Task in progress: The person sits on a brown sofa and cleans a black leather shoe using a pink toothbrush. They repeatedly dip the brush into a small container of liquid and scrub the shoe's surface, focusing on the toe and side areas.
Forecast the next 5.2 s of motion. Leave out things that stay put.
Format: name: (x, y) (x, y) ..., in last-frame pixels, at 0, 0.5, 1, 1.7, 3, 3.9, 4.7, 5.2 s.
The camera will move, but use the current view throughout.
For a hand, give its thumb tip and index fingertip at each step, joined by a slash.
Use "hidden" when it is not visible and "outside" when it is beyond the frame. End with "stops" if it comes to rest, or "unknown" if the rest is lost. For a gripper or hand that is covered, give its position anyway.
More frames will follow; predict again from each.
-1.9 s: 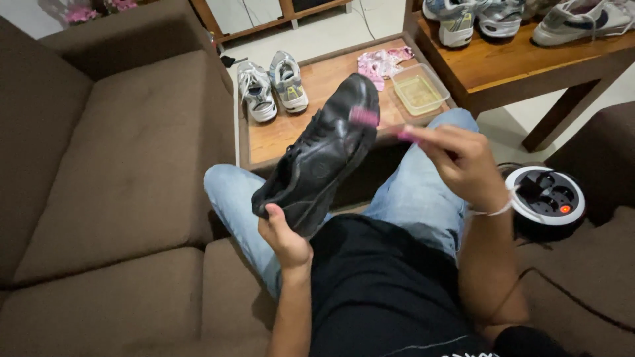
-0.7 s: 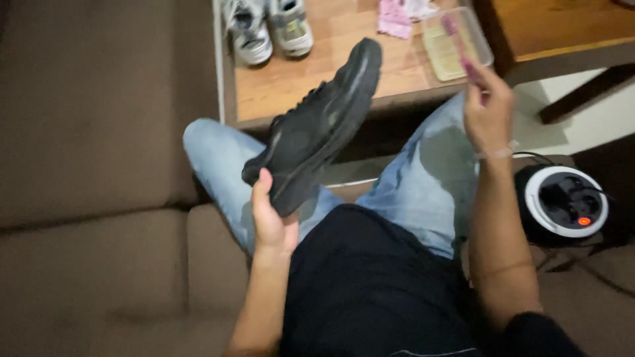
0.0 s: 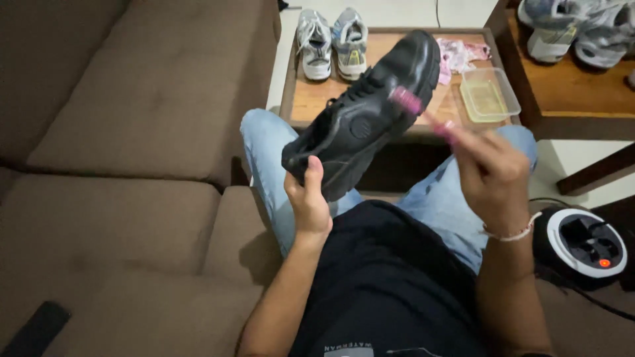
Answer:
black leather shoe: (364, 117) (367, 122) (371, 133) (378, 139) (331, 133) (354, 128) (354, 132) (368, 143)
pink toothbrush: (427, 117) (418, 124) (447, 152) (467, 136) (482, 113) (406, 135) (427, 136) (429, 164)
left hand: (311, 159)/(314, 141) (314, 159)/(323, 163) (308, 177)/(310, 156) (314, 178)/(316, 162) (301, 166)/(310, 149) (334, 174)/(312, 158) (315, 177)/(309, 155) (323, 182)/(321, 164)
right hand: (458, 142)/(447, 126) (456, 149)/(440, 133) (483, 169)/(475, 146) (501, 148)/(483, 137) (484, 132)/(478, 119) (435, 159)/(420, 143) (460, 162)/(450, 142) (467, 183)/(452, 162)

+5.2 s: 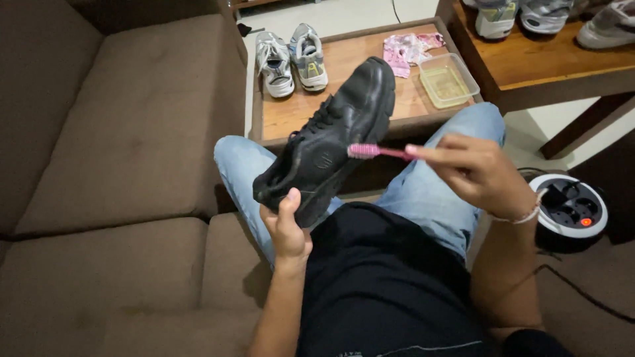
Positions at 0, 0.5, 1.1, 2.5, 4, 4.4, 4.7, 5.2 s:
black leather shoe: (329, 144) (337, 147) (329, 149) (329, 146) (293, 150) (300, 146) (299, 148) (306, 140)
pink toothbrush: (389, 153) (423, 111) (395, 157) (389, 164) (456, 88) (456, 95) (462, 71) (374, 130)
left hand: (292, 190)/(289, 173) (300, 193)/(296, 174) (296, 189)/(285, 174) (297, 197)/(291, 178) (272, 196)/(266, 179) (275, 195)/(270, 176) (275, 194)/(270, 178) (284, 205)/(259, 182)
right hand: (430, 163)/(408, 147) (456, 140)/(439, 121) (440, 162)/(415, 155) (431, 175)/(407, 159) (466, 107)/(458, 90) (467, 113)/(456, 99) (468, 96)/(465, 77) (419, 151)/(405, 132)

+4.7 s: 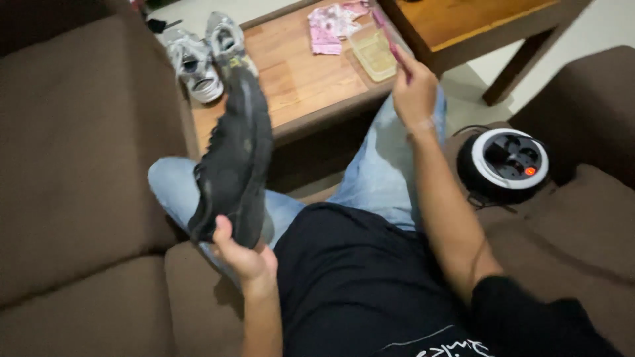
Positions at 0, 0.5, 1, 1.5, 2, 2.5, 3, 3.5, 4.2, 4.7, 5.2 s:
black leather shoe: (236, 162) (236, 157) (248, 156) (246, 154) (249, 157) (257, 158) (269, 154) (276, 156) (272, 160) (267, 164) (265, 170)
pink toothbrush: (390, 42) (304, 135) (310, 120) (281, 169) (316, 160) (336, 161) (351, 145) (350, 103) (341, 168) (335, 184) (339, 149)
left hand: (220, 220)/(213, 201) (229, 235)/(196, 215) (240, 227)/(220, 209) (214, 254)/(215, 211) (204, 252)/(217, 213) (207, 246)/(220, 213) (213, 240)/(224, 200) (220, 239)/(226, 200) (216, 230)/(231, 208) (217, 242)/(225, 208) (217, 252)/(224, 217)
right hand: (402, 67)/(394, 47) (358, 146)/(335, 134) (363, 137)/(337, 128) (340, 171)/(311, 167) (364, 164)/(341, 156) (384, 164)/(359, 152) (400, 156)/(378, 142) (394, 128)/(375, 109) (388, 160)/(362, 161) (384, 182)/(353, 177) (386, 161)/(362, 144)

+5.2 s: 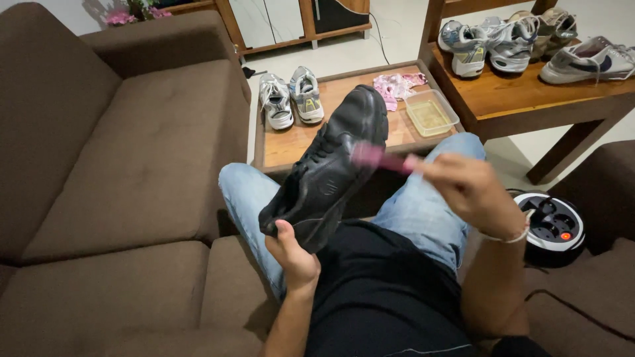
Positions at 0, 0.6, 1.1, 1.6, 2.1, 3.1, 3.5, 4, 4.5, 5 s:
black leather shoe: (327, 171) (327, 170) (325, 171) (318, 168) (328, 171) (340, 174) (336, 171) (331, 169) (314, 167) (328, 176)
pink toothbrush: (390, 162) (391, 165) (393, 142) (335, 175) (388, 154) (407, 165) (405, 143) (390, 173) (438, 108) (428, 129)
left hand: (278, 223)/(286, 202) (271, 215)/(287, 204) (270, 217)/(289, 206) (267, 213)/(283, 206) (274, 219)/(289, 195) (284, 221)/(300, 202) (281, 221)/(292, 198) (278, 216)/(290, 193) (270, 197)/(293, 192) (297, 211)/(309, 198)
right hand: (426, 179)/(409, 159) (429, 173)/(407, 167) (427, 162)/(408, 151) (385, 187)/(355, 177) (425, 173)/(411, 155) (441, 181)/(423, 163) (436, 164)/(421, 143) (427, 184)/(406, 166) (454, 141)/(441, 117) (432, 143)/(430, 135)

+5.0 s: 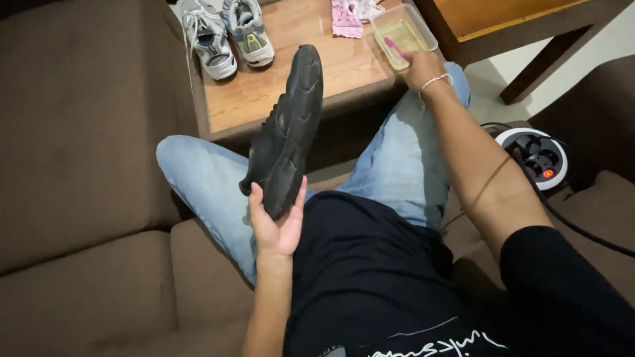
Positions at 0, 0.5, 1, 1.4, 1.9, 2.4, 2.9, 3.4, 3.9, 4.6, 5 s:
black leather shoe: (286, 134) (277, 132) (267, 128) (279, 134) (285, 135) (287, 136) (282, 135) (278, 135) (276, 133) (277, 130) (284, 134)
pink toothbrush: (399, 52) (402, 18) (338, 96) (354, 118) (358, 143) (356, 146) (347, 146) (341, 151) (328, 163) (346, 106) (324, 179)
left hand: (254, 184)/(267, 163) (250, 182)/(263, 163) (251, 186)/(229, 174) (257, 204)/(239, 177) (258, 206)/(243, 181) (259, 208)/(245, 183) (257, 208)/(245, 182) (255, 206)/(242, 180) (248, 197)/(233, 179) (227, 203)/(234, 180) (222, 207)/(238, 177)
right hand: (404, 70)/(400, 60) (414, 52)/(407, 23) (386, 111)/(363, 104) (400, 130)/(380, 118) (409, 148)/(387, 137) (408, 148)/(384, 140) (396, 151)/(374, 142) (393, 157)/(370, 146) (384, 158)/(354, 160) (393, 126)/(369, 111) (377, 164)/(348, 168)

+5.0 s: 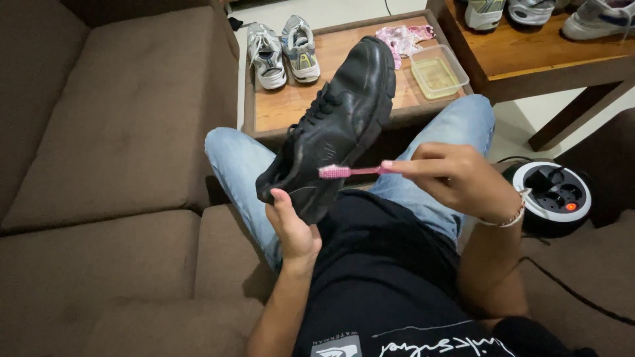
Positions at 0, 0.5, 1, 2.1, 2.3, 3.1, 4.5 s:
black leather shoe: (330, 132) (329, 131) (322, 132) (315, 141) (313, 127) (322, 134) (337, 119)
pink toothbrush: (361, 171) (386, 143) (378, 142) (458, 64) (411, 80) (374, 91) (362, 156)
left hand: (269, 185)/(284, 164) (270, 192)/(281, 162) (268, 186)/(285, 160) (263, 186)/(280, 164) (257, 182)/(280, 157) (271, 189)/(283, 164) (278, 173)/(291, 152)
right hand: (408, 165)/(384, 162) (427, 159)/(409, 143) (416, 156)/(397, 140) (462, 91)/(462, 71) (440, 104)/(429, 92) (429, 108)/(402, 88) (412, 167)/(386, 153)

